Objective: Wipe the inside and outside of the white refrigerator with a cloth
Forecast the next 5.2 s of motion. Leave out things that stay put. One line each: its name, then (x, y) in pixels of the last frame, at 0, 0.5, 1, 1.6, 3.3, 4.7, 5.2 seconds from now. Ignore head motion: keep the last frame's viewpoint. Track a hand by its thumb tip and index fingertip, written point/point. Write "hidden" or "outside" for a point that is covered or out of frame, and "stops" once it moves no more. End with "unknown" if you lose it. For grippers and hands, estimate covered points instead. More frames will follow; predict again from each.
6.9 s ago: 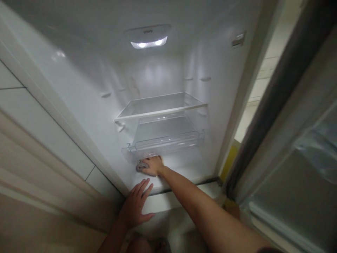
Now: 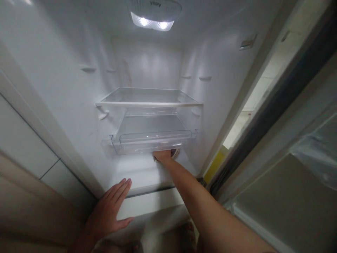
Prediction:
gray-brown cloth with cream edging: hidden hidden (129, 163) (167, 161) hidden (165, 164) (166, 164)
left hand: (131, 212)/(131, 184) (132, 219)/(131, 183) (133, 217)/(131, 184) (132, 212)/(131, 188) (132, 215)/(131, 184) (131, 211)/(130, 185) (131, 212)/(130, 185)

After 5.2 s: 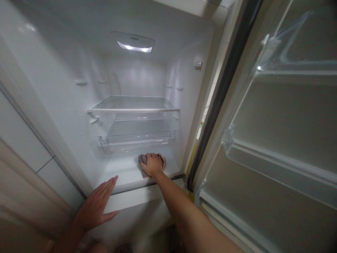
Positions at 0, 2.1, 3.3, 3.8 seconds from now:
gray-brown cloth with cream edging: (152, 162) (125, 164) hidden (126, 159)
right hand: (141, 161)/(146, 159) (112, 173)/(117, 164) unknown

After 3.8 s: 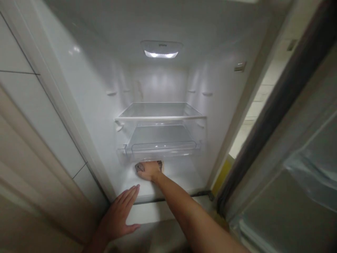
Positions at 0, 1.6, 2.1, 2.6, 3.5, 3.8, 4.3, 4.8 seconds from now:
gray-brown cloth with cream edging: (146, 167) (182, 163) hidden hidden (181, 170) (174, 170) (164, 169) (153, 169)
right hand: (137, 171)/(140, 165) (169, 154)/(170, 151) unknown

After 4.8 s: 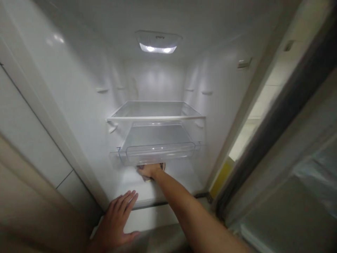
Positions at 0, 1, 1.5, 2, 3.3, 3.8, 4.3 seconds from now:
gray-brown cloth with cream edging: (150, 171) (181, 171) (171, 170) (160, 170) hidden hidden (131, 175)
left hand: (139, 228)/(138, 195) (140, 225)/(138, 197) (140, 228)/(138, 195) (141, 227)/(138, 196) (139, 233)/(138, 195) (139, 236)/(138, 195) (140, 230)/(137, 195)
right hand: (137, 173)/(141, 166) (169, 166)/(173, 163) unknown

